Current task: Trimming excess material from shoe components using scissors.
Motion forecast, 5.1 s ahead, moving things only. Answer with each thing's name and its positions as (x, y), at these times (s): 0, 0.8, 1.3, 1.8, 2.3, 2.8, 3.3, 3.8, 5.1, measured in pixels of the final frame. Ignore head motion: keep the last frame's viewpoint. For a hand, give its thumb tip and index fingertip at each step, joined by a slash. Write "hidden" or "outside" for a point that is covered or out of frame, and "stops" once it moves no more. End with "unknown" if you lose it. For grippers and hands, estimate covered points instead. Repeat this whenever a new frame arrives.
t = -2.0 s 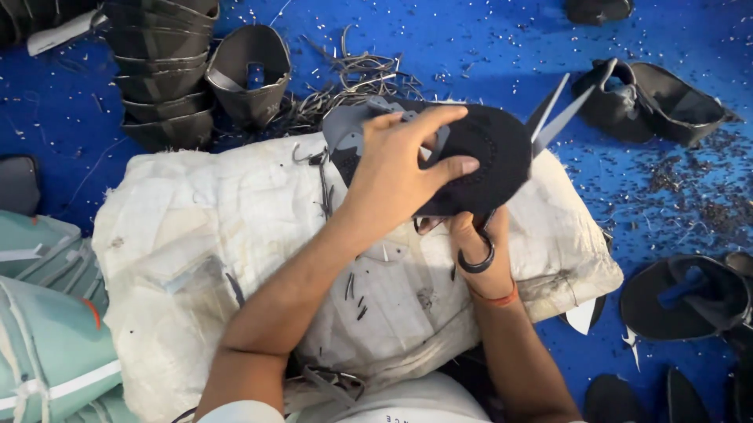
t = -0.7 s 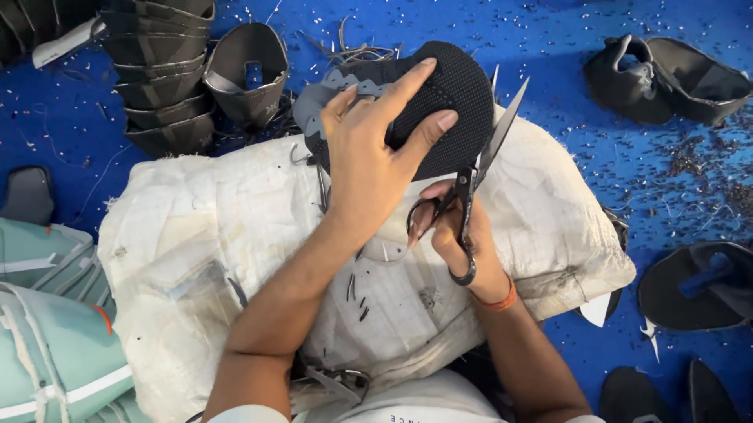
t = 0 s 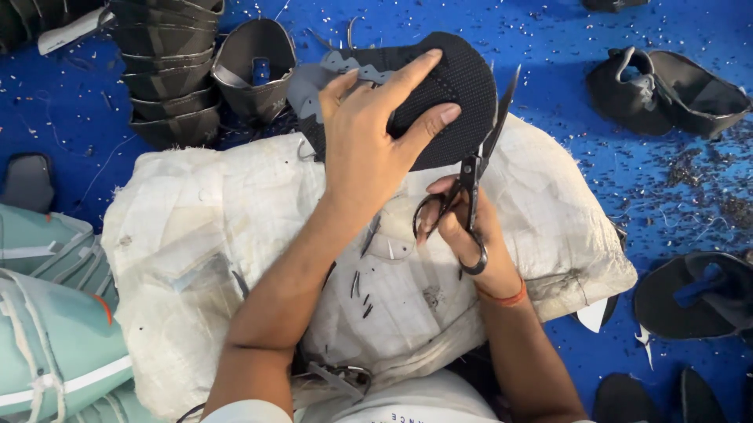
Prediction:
black-handled scissors: (472, 170) (471, 176) (475, 178) (469, 176) (466, 182) (484, 202) (562, 182) (514, 157) (534, 129)
black and grey shoe upper: (402, 103) (397, 98) (398, 98) (404, 107) (397, 101) (476, 100) (539, 111) (402, 52) hidden
left hand: (456, 111)/(432, 52) (453, 104)/(426, 46) (453, 104)/(427, 46) (456, 118)/(438, 59) (451, 116)/(433, 56) (454, 150)/(458, 74) (457, 192)/(519, 158) (402, 125)/(400, 96) (448, 79)/(459, 76)
right hand: (442, 213)/(432, 191) (442, 229)/(438, 201) (431, 226)/(447, 213) (433, 226)/(433, 197) (426, 220)/(439, 204) (450, 199)/(450, 175) (576, 189)/(530, 166) (500, 171)/(482, 163) (567, 152)/(503, 138)

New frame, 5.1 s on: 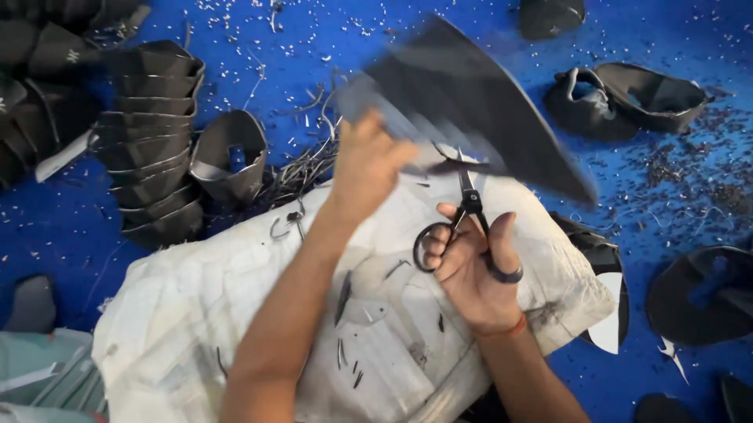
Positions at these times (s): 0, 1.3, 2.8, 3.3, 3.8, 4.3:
black-handled scissors: (471, 200) (470, 198) (351, 306) (362, 302) (368, 299) (371, 291)
black and grey shoe upper: (465, 106) (313, 214) (183, 246) (201, 243) (230, 228) (244, 225)
left hand: (390, 158)/(397, 157) (360, 186)/(381, 172) (213, 192)/(254, 195) (241, 206)/(282, 201) (303, 220)/(328, 206) (317, 220)/(341, 204)
right hand: (506, 216)/(445, 212) (399, 254)/(421, 192) (378, 362)/(347, 335) (406, 340)/(361, 339) (421, 336)/(361, 340) (416, 335)/(362, 331)

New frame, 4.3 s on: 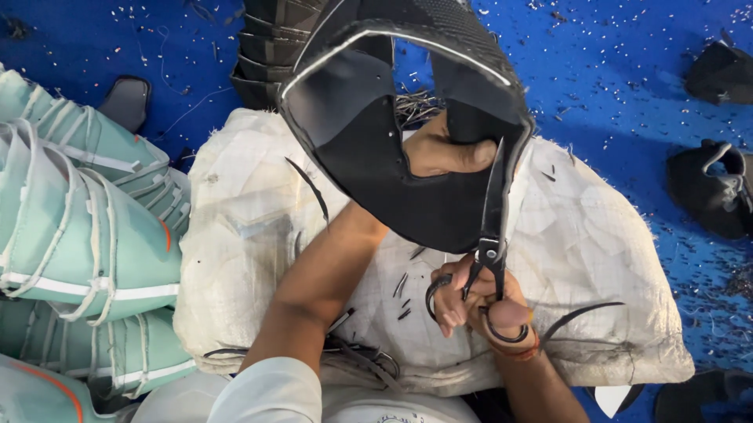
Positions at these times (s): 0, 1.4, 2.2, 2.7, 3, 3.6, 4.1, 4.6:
black-handled scissors: (491, 251) (517, 255) (503, 223) (527, 223) (527, 238) (519, 240) (528, 235) (528, 237)
black and grey shoe upper: (406, 127) (424, 131) (420, 106) (438, 110) (437, 114) (433, 110) (453, 127) (452, 132)
left hand: (487, 159)/(509, 156) (512, 176)/(539, 155) (482, 83)/(475, 65) (506, 90)/(513, 65) (506, 96)/(522, 77) (510, 90)/(526, 86) (525, 117)/(541, 100) (528, 120)/(549, 107)
right hand: (526, 313)/(456, 282) (523, 288)/(483, 285) (491, 275)/(477, 259) (548, 280)/(492, 260) (568, 297)/(490, 277) (570, 294)/(488, 286) (546, 292)/(489, 272) (528, 295)/(493, 272)

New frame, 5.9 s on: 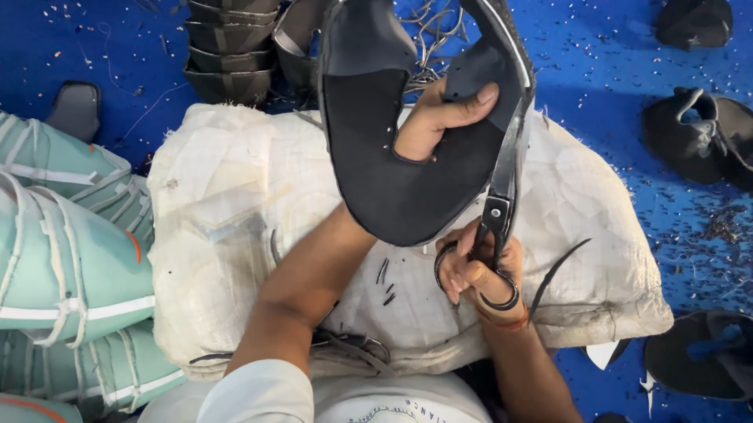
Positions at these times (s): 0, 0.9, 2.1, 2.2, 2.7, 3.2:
black-handled scissors: (497, 213) (483, 203) (492, 210) (496, 210) (510, 216) (506, 211)
black and grey shoe upper: (421, 115) (408, 107) (429, 113) (432, 113) (449, 118) (446, 121)
left hand: (489, 93)/(508, 71) (466, 81)/(467, 64) (495, 98)/(507, 71) (499, 101)/(514, 72) (512, 113)/(533, 85) (504, 103)/(514, 79)
right hand: (474, 269)/(464, 249) (449, 252)/(456, 244) (482, 272)/(452, 242) (497, 271)/(457, 243) (491, 279)/(472, 255) (475, 268)/(471, 248)

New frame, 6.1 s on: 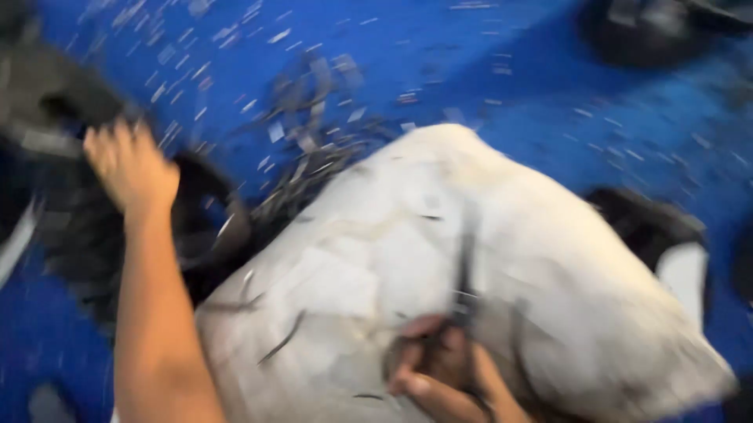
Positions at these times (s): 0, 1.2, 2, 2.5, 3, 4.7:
black-handled scissors: hidden (645, 289) (625, 336) (624, 327) (622, 334) (688, 240)
black and grey shoe upper: (53, 103) (226, 102) stops
stuffed white woven sack: (412, 305) (354, 274) (393, 237) (390, 233) (372, 251) (371, 309)
left hand: (155, 152)/(143, 134) (285, 218)/(281, 208) (316, 174)/(314, 172) (320, 166)/(318, 162) (310, 177)/(312, 173) (328, 179)/(324, 186)

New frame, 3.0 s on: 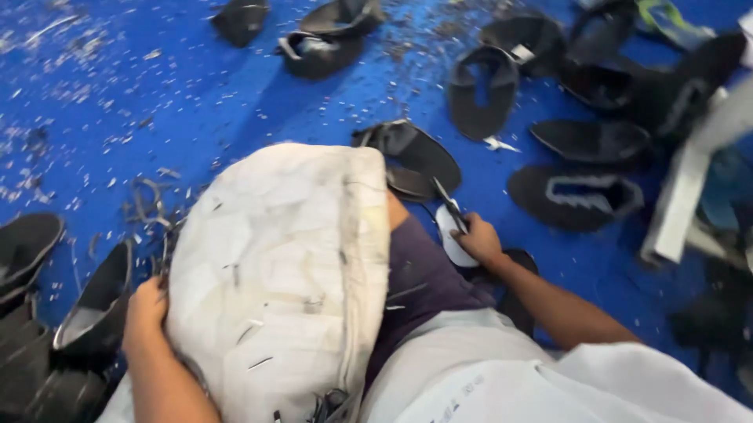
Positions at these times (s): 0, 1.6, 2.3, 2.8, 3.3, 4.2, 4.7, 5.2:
black-handled scissors: (454, 211) (388, 119) hidden hidden hidden (321, 121) hidden hidden
stuffed white woven sack: (273, 300) (282, 334) (296, 337) (290, 337) (307, 347) (300, 307) (304, 336) (308, 383)
black shoe upper: (414, 159) (414, 159) (414, 159) (414, 159) (414, 159) (414, 159) (410, 134) (369, 56)
left hand: (168, 279)/(169, 276) (180, 262)/(186, 275) (172, 278)/(178, 276) (181, 264)/(189, 272) (191, 278)/(184, 290) (198, 289)/(196, 293) (195, 290)/(192, 292) (142, 287)/(146, 286)
right hand: (451, 231)/(465, 219) (381, 136)/(388, 129) (385, 193)/(384, 185) unknown

